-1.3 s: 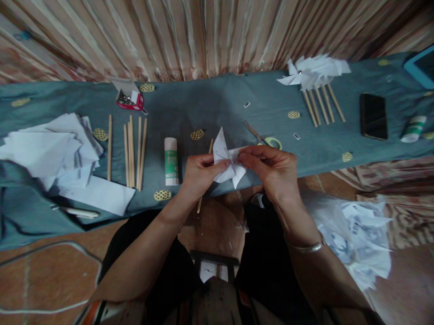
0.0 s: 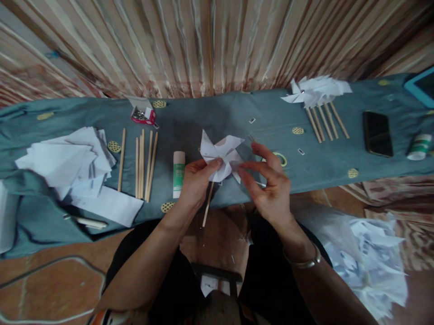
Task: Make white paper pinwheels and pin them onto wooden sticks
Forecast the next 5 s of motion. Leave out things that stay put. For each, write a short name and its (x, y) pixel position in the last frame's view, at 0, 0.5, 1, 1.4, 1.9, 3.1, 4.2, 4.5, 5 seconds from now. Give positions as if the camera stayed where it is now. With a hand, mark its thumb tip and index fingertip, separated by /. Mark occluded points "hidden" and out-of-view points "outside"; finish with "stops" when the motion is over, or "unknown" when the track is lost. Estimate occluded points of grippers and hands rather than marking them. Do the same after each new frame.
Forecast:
white paper pinwheel: (222, 160) (229, 161) (231, 163) (230, 164) (236, 170) (235, 172) (235, 172) (232, 169) (234, 172)
left hand: (227, 160)/(222, 160) (232, 162)/(228, 163) (234, 165)/(231, 167) (235, 168)/(231, 167) (235, 174)/(233, 175) (239, 176)/(236, 175) (239, 176)/(235, 176) (234, 172)/(232, 171) (238, 178)/(235, 177)
right hand: (242, 171)/(238, 168) (236, 171)/(235, 172) (238, 169)/(237, 170) (237, 170)/(237, 172) (245, 163)/(248, 168) (239, 169)/(245, 173) (238, 170)/(245, 173) (245, 168)/(254, 157) (238, 174)/(245, 153)

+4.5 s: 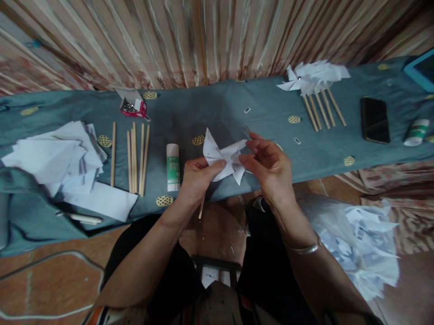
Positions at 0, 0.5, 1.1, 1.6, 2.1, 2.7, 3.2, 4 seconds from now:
white paper pinwheel: (225, 160) (228, 163) (227, 167) (227, 167) (220, 162) (208, 152) (211, 154) (223, 162)
left hand: (227, 163)/(225, 162) (232, 168)/(229, 168) (230, 172)/(228, 171) (230, 173)/(228, 171) (224, 162)/(218, 162) (210, 152)/(207, 152) (214, 154)/(210, 152) (228, 163)/(227, 163)
right hand: (238, 158)/(247, 147) (231, 164)/(239, 143) (230, 169)/(236, 151) (229, 170)/(237, 151) (252, 152)/(253, 147) (240, 164)/(237, 162) (241, 165)/(234, 164) (235, 168)/(229, 168)

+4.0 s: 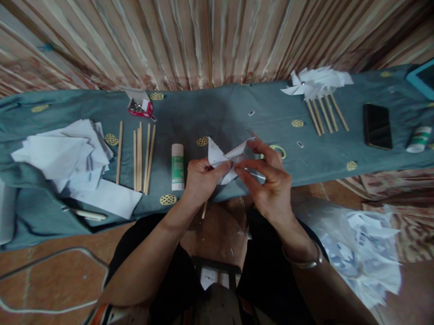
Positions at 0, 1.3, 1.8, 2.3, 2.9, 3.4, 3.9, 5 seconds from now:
white paper pinwheel: (228, 162) (229, 165) (231, 165) (231, 169) (232, 172) (236, 174) (232, 168) (229, 163)
small metal thumbtack: hidden hidden (235, 166) (235, 171) (238, 173) (241, 176) hidden hidden
left hand: (233, 164)/(231, 164) (235, 167)/(231, 169) (237, 167)/(232, 168) (236, 170)/(232, 173) (241, 176)/(234, 175) (244, 178)/(233, 179) (237, 169)/(234, 170) (235, 164)/(230, 164)
right hand: (240, 168)/(234, 168) (236, 169)/(238, 171) (238, 169)/(238, 170) (236, 171)/(238, 174) (240, 173)/(243, 175) (243, 177)/(241, 175) (237, 170)/(237, 165) (234, 166)/(236, 162)

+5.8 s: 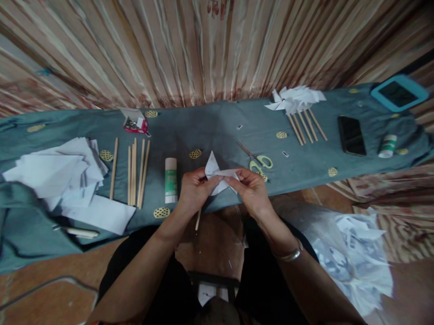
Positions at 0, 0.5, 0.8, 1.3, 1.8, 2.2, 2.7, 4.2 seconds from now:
white paper pinwheel: (220, 176) (221, 177) (220, 177) (221, 177) (221, 177) (220, 178) (220, 179) (212, 181)
right hand: (222, 178)/(226, 177) (223, 180)/(226, 177) (222, 179)/(226, 177) (223, 179)/(226, 176) (223, 179)/(226, 176) (222, 179)/(227, 178) (222, 180)/(226, 176) (215, 183)/(217, 177)

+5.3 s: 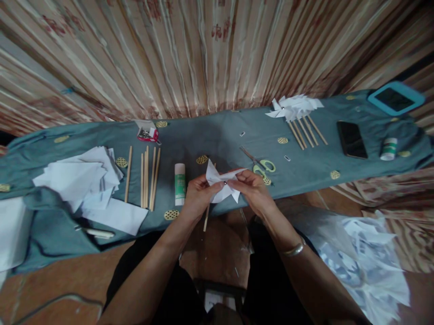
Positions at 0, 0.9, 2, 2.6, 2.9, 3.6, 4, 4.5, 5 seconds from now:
white paper pinwheel: (224, 182) (218, 192) (216, 197) (222, 208) (230, 207) (241, 205) stops
wooden stick: (209, 199) (209, 199) (209, 199) (209, 197) (205, 193) (219, 209) (220, 213) stops
left hand: (230, 184)/(224, 179) (200, 184)/(203, 181) (220, 191)/(217, 194) (215, 180)/(214, 169) (213, 177)/(217, 167) (242, 198)/(233, 207) (242, 203)/(233, 209) (247, 203)/(231, 212) (246, 204)/(233, 213)
right hand: (228, 182)/(229, 177) (225, 196)/(225, 193) (217, 202)/(216, 196) (226, 210)/(226, 209) (235, 208)/(232, 207) (250, 208)/(247, 206) (250, 209)/(247, 204) stops

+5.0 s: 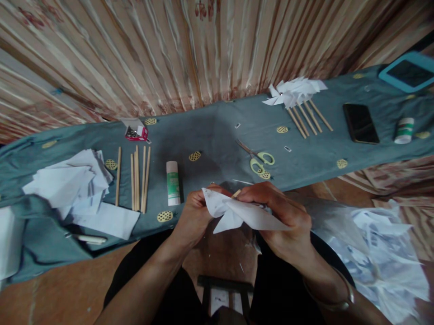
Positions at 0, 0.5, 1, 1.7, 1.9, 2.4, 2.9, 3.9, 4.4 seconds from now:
white paper pinwheel: (230, 207) (231, 207) (231, 196) (227, 197) (224, 203) (233, 217) (228, 221) (230, 213) (226, 200)
wooden stick: (213, 215) (213, 215) hidden hidden hidden (205, 222) (211, 224) (212, 225) hidden
left hand: (238, 204)/(224, 214) (239, 206)/(228, 210) (233, 202)/(228, 199) (234, 214)/(227, 201) (229, 212)/(223, 198) (224, 205)/(223, 196) (230, 213)/(234, 202) (232, 214)/(230, 216) (221, 206)/(225, 208)
right hand: (245, 208)/(239, 204) (245, 208)/(239, 202) (235, 199)/(236, 196) (229, 202)/(233, 198) (229, 207)/(230, 201) (238, 222)/(239, 218) (238, 220)/(232, 217) (236, 214)/(236, 211) (228, 202)/(229, 197)

